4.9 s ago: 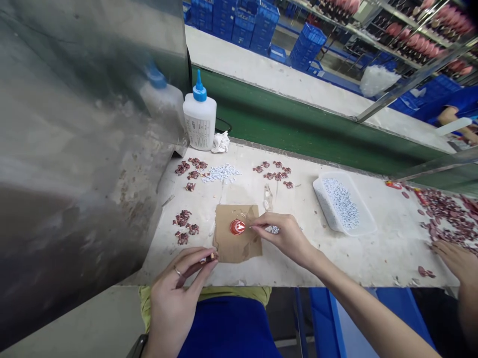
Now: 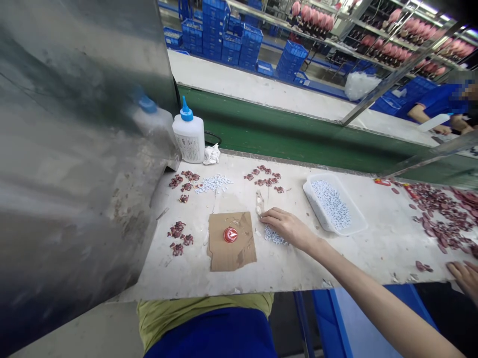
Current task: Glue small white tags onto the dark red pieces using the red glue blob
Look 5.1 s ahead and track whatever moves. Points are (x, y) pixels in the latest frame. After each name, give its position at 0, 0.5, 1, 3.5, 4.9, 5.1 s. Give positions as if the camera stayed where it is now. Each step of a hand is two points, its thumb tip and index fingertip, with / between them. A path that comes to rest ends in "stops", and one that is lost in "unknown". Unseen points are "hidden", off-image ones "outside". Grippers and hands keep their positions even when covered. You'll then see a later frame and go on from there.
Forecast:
right hand: (265, 223)/(260, 225) (262, 217)/(261, 219) (244, 234)/(240, 236) (281, 193)/(280, 190) (282, 238)/(281, 240) (251, 238)/(250, 238)

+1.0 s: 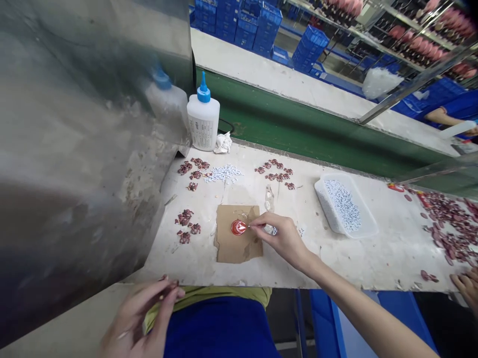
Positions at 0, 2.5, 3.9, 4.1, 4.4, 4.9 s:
dark red piece: hidden hidden hidden (182, 282) (203, 263) (215, 258)
small white tag: hidden hidden hidden (257, 231) (247, 226) (248, 229)
right hand: (254, 227)/(250, 229) (293, 189)/(291, 186) (292, 235)/(289, 236) (261, 232)/(259, 232) (253, 227)/(248, 228) (252, 232)/(248, 233)

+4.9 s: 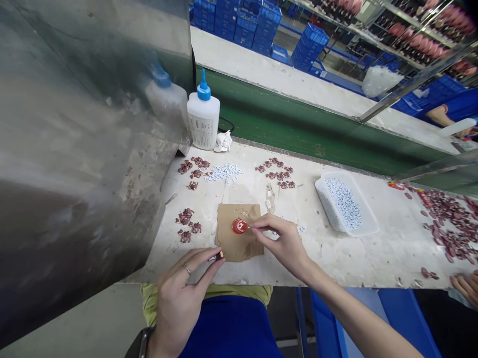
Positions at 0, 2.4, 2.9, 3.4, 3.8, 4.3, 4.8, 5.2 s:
dark red piece: hidden hidden hidden hidden (203, 256) (211, 252) (228, 265) (230, 265)
small white tag: hidden hidden hidden (257, 227) (252, 224) (248, 224) (241, 260) hidden
right hand: (253, 230)/(249, 231) (319, 238)/(302, 230) (310, 234)/(306, 235) (263, 228)/(258, 229) (257, 225)/(252, 226) (254, 227)/(247, 228) (249, 265)/(245, 264) (246, 269)/(238, 265)

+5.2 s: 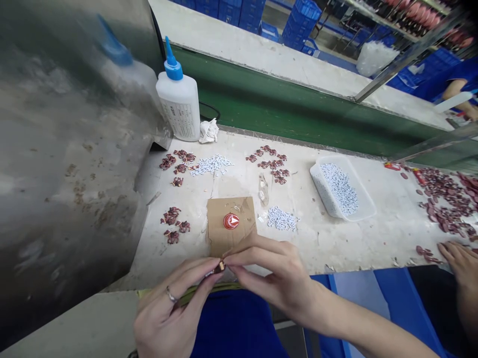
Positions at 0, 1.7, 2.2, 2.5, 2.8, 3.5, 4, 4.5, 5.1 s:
dark red piece: hidden hidden hidden hidden (199, 275) (186, 265) (192, 262) (194, 263) (200, 263)
right hand: (233, 272)/(223, 269) (307, 226)/(296, 222) (309, 224)/(304, 224) (303, 220)/(302, 224) (295, 221)/(292, 227) (246, 226)/(248, 225) (235, 188)/(231, 188) (303, 201)/(300, 201) (299, 212)/(298, 216)

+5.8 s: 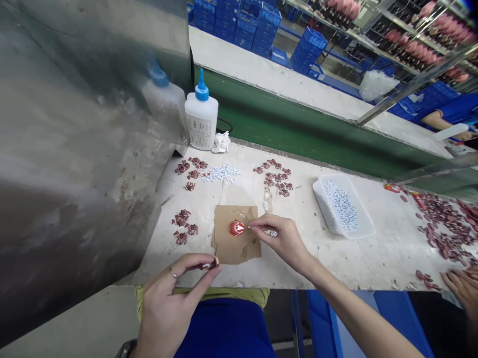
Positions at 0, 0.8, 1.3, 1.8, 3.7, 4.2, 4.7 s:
dark red piece: (209, 265) (210, 263) (227, 268) (224, 271) hidden hidden hidden
small white tag: (248, 227) (244, 227) (237, 264) hidden hidden hidden hidden
left hand: (214, 267)/(208, 263) (215, 266)/(214, 258) (224, 271)/(228, 265) (224, 274)/(226, 269) unknown
right hand: (253, 228)/(249, 229) (251, 227)/(245, 230) (243, 270)/(237, 269) (241, 276)/(229, 271) (304, 238)/(298, 239) (307, 255)/(295, 248) (294, 245)/(293, 249)

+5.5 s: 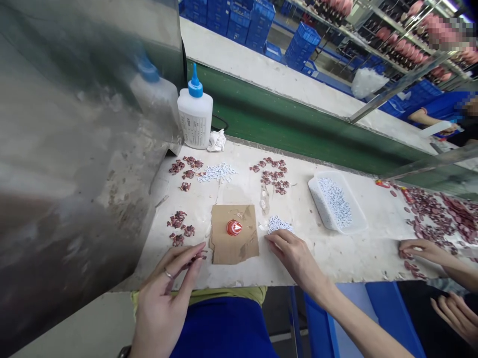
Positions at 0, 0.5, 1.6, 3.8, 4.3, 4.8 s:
dark red piece: (196, 258) (202, 258) (226, 268) hidden hidden hidden
small white tag: hidden (242, 225) (237, 264) hidden hidden hidden
left hand: (200, 263)/(202, 249) (204, 262)/(202, 252) (225, 270)/(228, 263) unknown
right hand: (272, 241)/(266, 244) (248, 227)/(242, 228) (240, 270)/(238, 270) (281, 240)/(272, 238) (283, 247)/(272, 243) (274, 241)/(269, 243)

